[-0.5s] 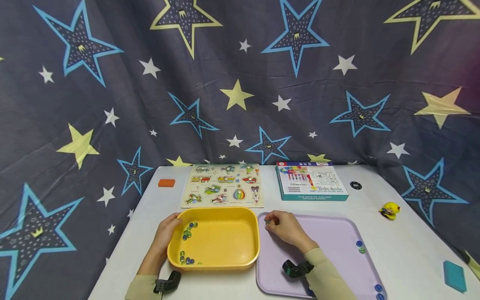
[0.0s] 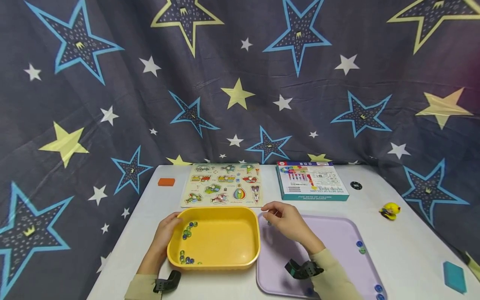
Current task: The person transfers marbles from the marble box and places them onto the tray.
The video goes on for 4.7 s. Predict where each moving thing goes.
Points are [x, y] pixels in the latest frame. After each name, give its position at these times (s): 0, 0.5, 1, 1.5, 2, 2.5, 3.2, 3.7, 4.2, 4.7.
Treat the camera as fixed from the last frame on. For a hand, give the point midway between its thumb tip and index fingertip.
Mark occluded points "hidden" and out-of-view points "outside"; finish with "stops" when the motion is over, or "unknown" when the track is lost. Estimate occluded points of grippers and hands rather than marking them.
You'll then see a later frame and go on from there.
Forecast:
green glass marble: hidden hidden hidden hidden hidden hidden [205, 255] [226, 234] [258, 221] [275, 220]
right hand: [269, 215] [221, 240] [201, 256] [199, 264] [204, 268] [205, 264] [210, 255] [226, 237] [261, 223] [280, 222]

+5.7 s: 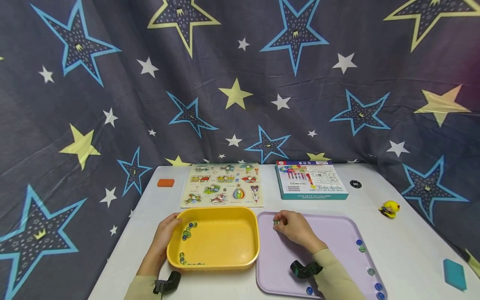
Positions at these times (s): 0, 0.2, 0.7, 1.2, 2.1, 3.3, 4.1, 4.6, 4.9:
green glass marble: [276, 223] [277, 223] [318, 247] [375, 281] stops
blue glass marble: hidden hidden hidden hidden [190, 263] [252, 217] [269, 224] stops
right hand: [282, 226] [283, 225] [249, 226] [208, 249] [202, 266] [258, 217] [277, 226] stops

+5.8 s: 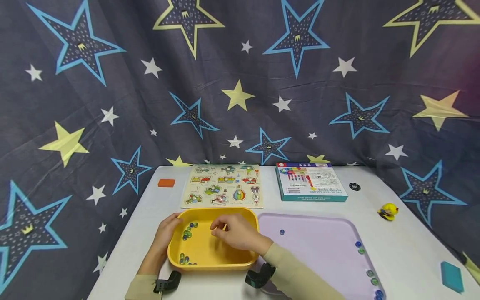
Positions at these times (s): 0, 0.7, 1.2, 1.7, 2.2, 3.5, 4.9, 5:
blue glass marble: hidden hidden [192, 262] [199, 252] [242, 219] [276, 224] [285, 245] [285, 245]
right hand: [218, 233] [199, 261] [202, 266] [207, 252] [245, 222] [281, 228] [206, 249] [202, 251]

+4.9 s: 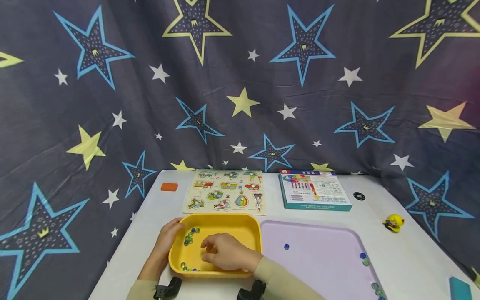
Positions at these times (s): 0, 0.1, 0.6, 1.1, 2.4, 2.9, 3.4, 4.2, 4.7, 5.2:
blue glass marble: hidden hidden hidden [190, 272] [257, 225] [276, 230] [278, 230] [284, 241] stops
right hand: [208, 254] [204, 257] [196, 269] [200, 273] [254, 224] [279, 230] [283, 232] [284, 227] [231, 238] [206, 262]

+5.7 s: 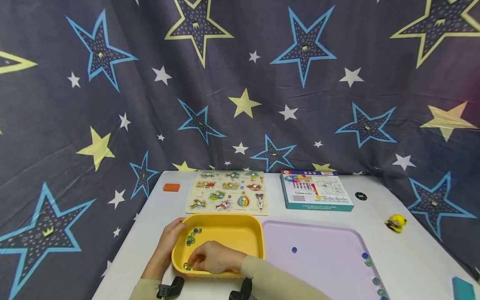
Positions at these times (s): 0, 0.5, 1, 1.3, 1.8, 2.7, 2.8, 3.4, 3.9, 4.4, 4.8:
blue glass marble: hidden [196, 268] [216, 244] [242, 232] [287, 220] [305, 233] stops
right hand: [199, 269] [204, 273] [221, 247] [247, 235] [291, 221] [311, 234] [311, 235] [304, 220] [229, 239] [205, 261] [199, 270]

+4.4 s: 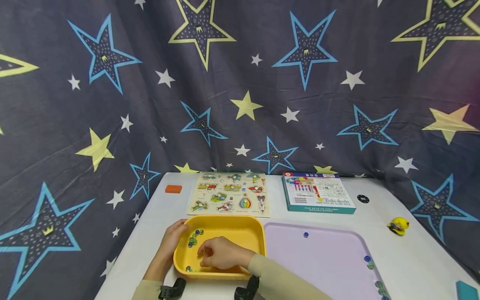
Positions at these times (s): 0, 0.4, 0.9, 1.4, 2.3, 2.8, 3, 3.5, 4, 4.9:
green glass marble: hidden [192, 269] [195, 268] [220, 226] [302, 222] [298, 228] [293, 233] [294, 235] [300, 242] [300, 242]
right hand: [207, 262] [200, 271] [202, 272] [226, 230] [308, 224] [305, 230] [300, 236] [300, 238] [297, 226] [213, 257]

